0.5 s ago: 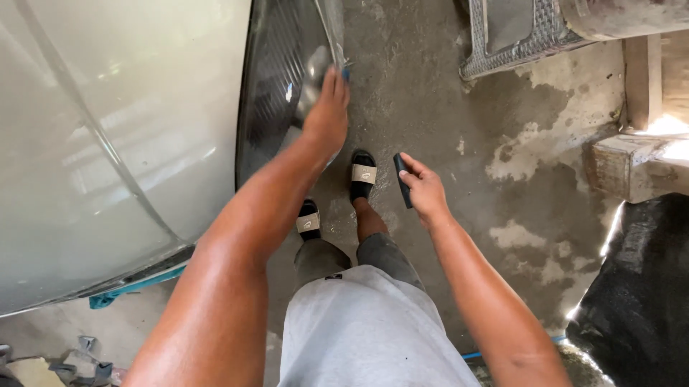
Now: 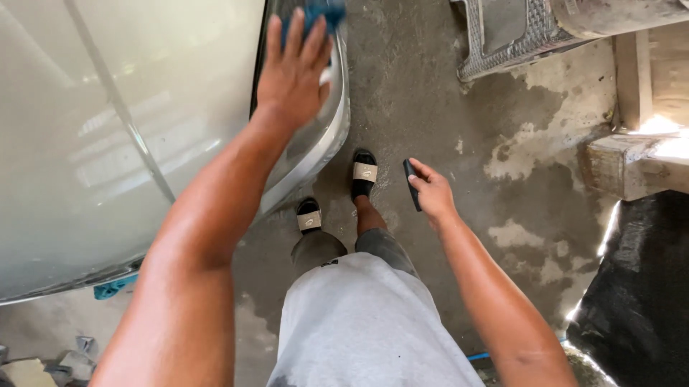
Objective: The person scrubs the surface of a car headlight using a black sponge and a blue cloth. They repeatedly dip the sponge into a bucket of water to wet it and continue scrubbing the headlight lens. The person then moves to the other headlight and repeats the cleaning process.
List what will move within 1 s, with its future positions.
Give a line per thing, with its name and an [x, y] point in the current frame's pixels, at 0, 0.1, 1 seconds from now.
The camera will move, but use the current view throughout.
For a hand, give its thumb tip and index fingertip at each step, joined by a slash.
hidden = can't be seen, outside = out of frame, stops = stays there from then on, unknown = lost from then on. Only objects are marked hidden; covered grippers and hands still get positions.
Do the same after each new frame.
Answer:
blue cloth: [321, 16] [315, 20] [250, 253]
black sanding sponge: [412, 184] [410, 183] [367, 250]
left hand: [327, 91]/[330, 48] [327, 94]/[329, 49] [251, 267]/[248, 239]
right hand: [411, 178]/[410, 161] [408, 179]/[408, 161] [373, 245]/[367, 220]

